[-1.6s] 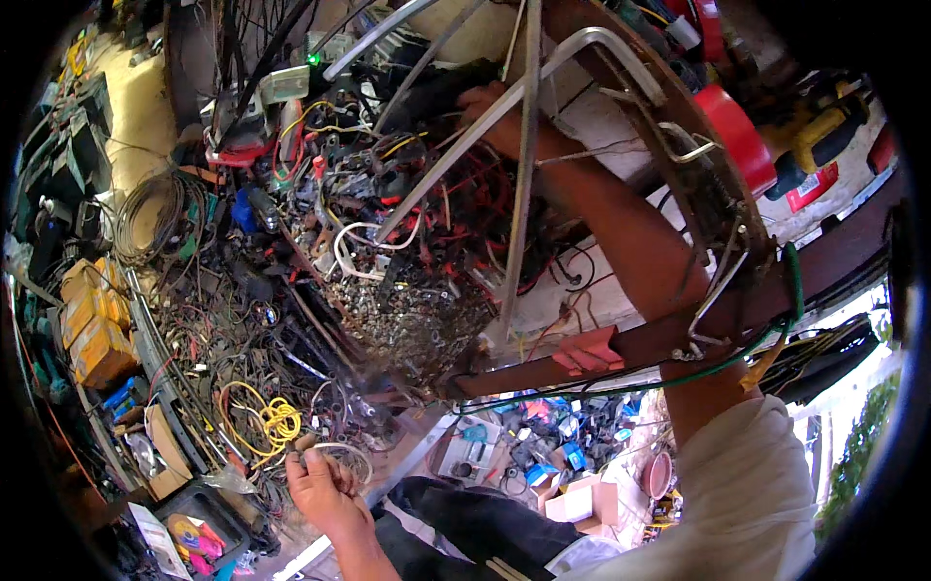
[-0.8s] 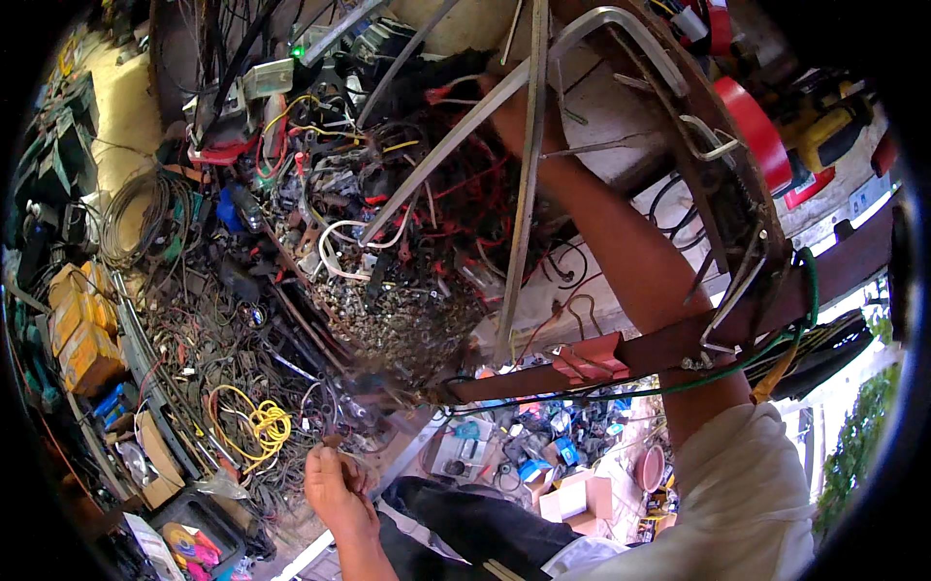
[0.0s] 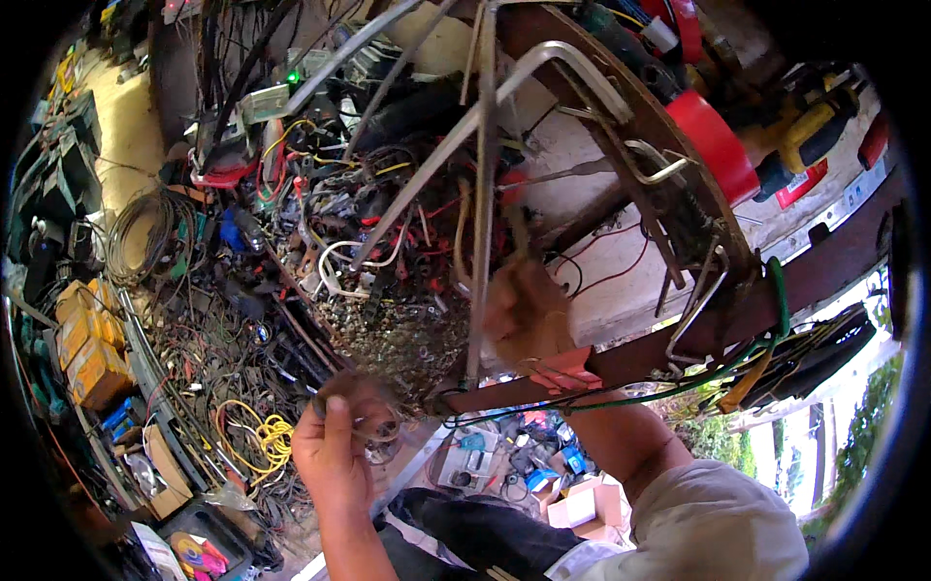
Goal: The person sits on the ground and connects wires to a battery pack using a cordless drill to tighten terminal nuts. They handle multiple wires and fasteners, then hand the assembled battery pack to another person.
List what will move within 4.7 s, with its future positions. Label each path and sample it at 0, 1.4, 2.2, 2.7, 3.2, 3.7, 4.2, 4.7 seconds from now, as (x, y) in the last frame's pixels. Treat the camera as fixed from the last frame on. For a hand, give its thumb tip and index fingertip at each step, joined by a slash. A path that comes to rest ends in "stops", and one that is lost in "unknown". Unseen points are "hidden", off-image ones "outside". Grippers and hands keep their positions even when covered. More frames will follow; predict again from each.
bunch of white jumper wires: (371, 421) (301, 493) (318, 482) (316, 486) (318, 494) outside outside outside
white jumper wire with red-sleeved ends: (465, 240) (517, 144) hidden hidden hidden (417, 500) outside outside
left hand: (335, 397)/(347, 376) (281, 487)/(284, 488) (289, 481)/(300, 485) (291, 482)/(300, 484) (296, 493)/(299, 493) outside/(388, 575) outside outside
right hand: (518, 264)/(506, 273) (524, 157)/(527, 148) (494, 175)/(490, 163) (527, 114)/(519, 118) (515, 147)/(509, 146) (437, 499)/(434, 503) outside outside

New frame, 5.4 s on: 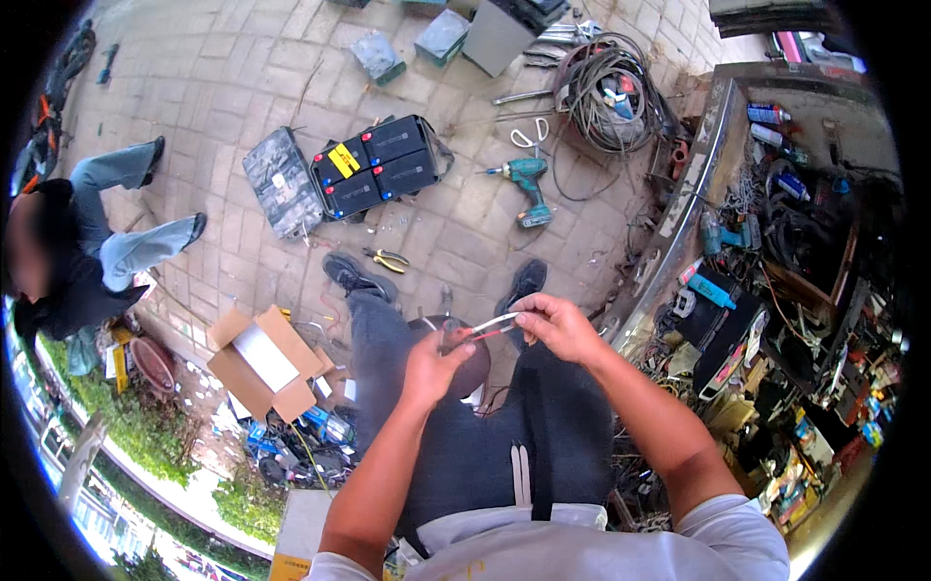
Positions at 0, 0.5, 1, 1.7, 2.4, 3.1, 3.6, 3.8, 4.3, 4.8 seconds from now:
bunch of white jumper wires: (454, 337) (379, 264) (385, 239) stops
white jumper wire with red-sleeved ends: (496, 322) (437, 177) (417, 159) stops
small metal terminal bolt: hidden hidden hidden hidden (408, 221) (309, 231) (305, 230) (303, 230) hidden hidden
left hand: (471, 347)/(461, 338) (387, 253)/(396, 257) (395, 259)/(386, 243) (309, 246)/(314, 251) (310, 222)/(308, 221) (309, 232)/(313, 230) (304, 231)/(307, 230) (301, 229)/(305, 228) (305, 228)/(306, 225) (298, 233)/(298, 229)
right hand: (519, 316)/(513, 314) (444, 181)/(450, 181) (411, 176)/(412, 166) (430, 226)/(432, 220) (413, 227)/(413, 220) (312, 229)/(318, 229) (307, 230)/(308, 227) stops

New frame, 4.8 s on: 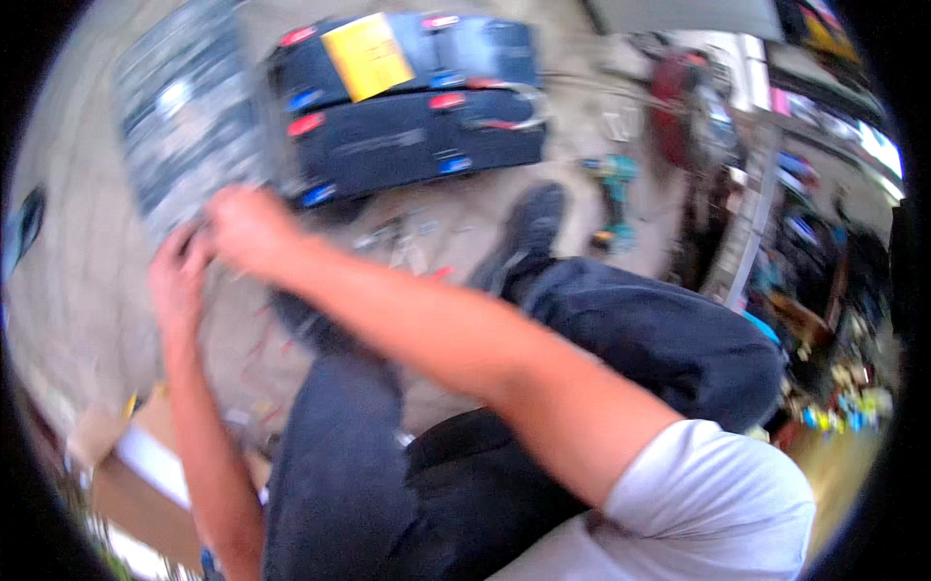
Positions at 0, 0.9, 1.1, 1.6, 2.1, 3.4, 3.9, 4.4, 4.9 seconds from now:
left hand: (203, 240)/(203, 229) (219, 234)/(217, 229) (214, 229)/(221, 228) (224, 227)/(220, 221) (225, 227)/(222, 225) (220, 227)/(227, 218) (230, 219)/(213, 205) (199, 209)/(208, 207) (91, 354)/(91, 338)
right hand: (213, 242)/(226, 231) (222, 236)/(234, 226) (228, 231)/(229, 225) (230, 228)/(235, 216) (231, 228)/(242, 230) (275, 233)/(280, 237) (242, 221)/(247, 223) (239, 222)/(242, 219) (249, 226)/(246, 219)

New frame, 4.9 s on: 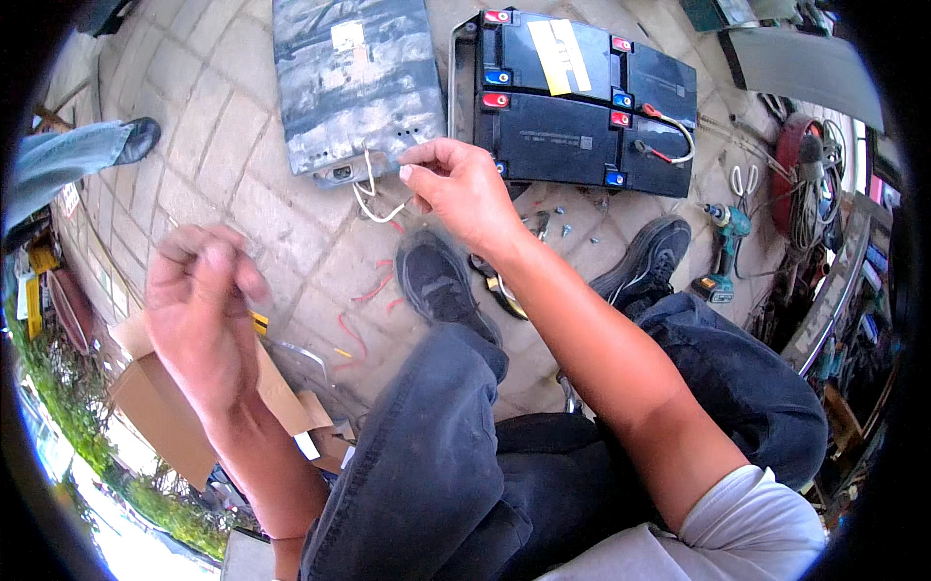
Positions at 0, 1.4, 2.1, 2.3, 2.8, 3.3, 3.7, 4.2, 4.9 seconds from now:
scuffed gray battery case lid with white leads: (358, 70) (358, 70) (358, 70) (358, 70) (358, 70) (359, 77) (336, 76) (310, 80) (333, 90)
small metal terminal bolt: hidden (386, 154) (380, 159) (381, 159) (383, 159) hidden hidden hidden (347, 164)
left hand: (203, 243)/(206, 228) (382, 159)/(382, 153) (374, 166)/(374, 153) (371, 163)/(374, 149) (377, 157)/(376, 147) (372, 147)/(376, 155) (276, 156)/(285, 169) (286, 174)/(289, 168) (348, 173)/(349, 168)
right hand: (407, 175)/(403, 168) (392, 159)/(392, 153) (384, 159)/(391, 159) (377, 156)/(382, 164) (395, 162)/(396, 168) (460, 60)/(459, 55) (499, 130)/(502, 117) (445, 20)/(441, 16) (420, 36)/(422, 23)

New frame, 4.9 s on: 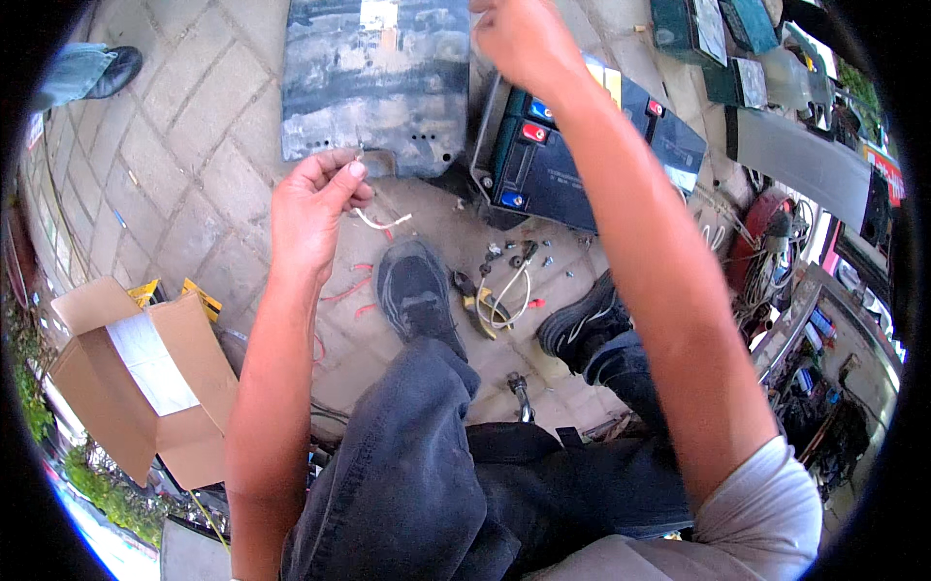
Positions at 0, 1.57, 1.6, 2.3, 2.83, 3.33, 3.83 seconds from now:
scuffed gray battery case lid with white leads: (375, 64) (393, 74) stops
small metal terminal bolt: (359, 151) hidden hidden hidden (394, 160) (402, 163) hidden
left hand: (360, 163)/(358, 155) (383, 165)/(386, 155) (384, 165)/(387, 156) (395, 165)/(399, 158) (391, 167)/(391, 153) (389, 171)/(391, 157) (374, 161)/(377, 157)
right hand: (473, 32)/(477, 19) (395, 153)/(394, 140) (396, 155)/(394, 142) (404, 166)/(410, 158) (414, 164)/(417, 150) (411, 158)/(417, 174) (412, 179)/(409, 163)

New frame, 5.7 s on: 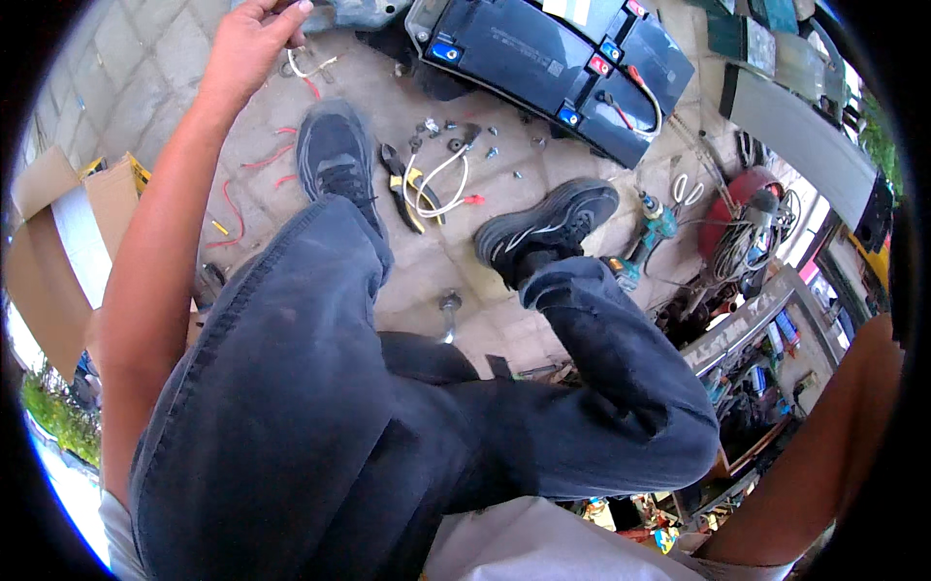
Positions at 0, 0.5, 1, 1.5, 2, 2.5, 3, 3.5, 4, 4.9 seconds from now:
scuffed gray battery case lid with white leads: (346, 12) (346, 12) (346, 12) (346, 12) outside outside stops
left hand: (302, 6)/outside (301, 3)/outside outside/(304, 7) outside outside outside outside outside outside outside

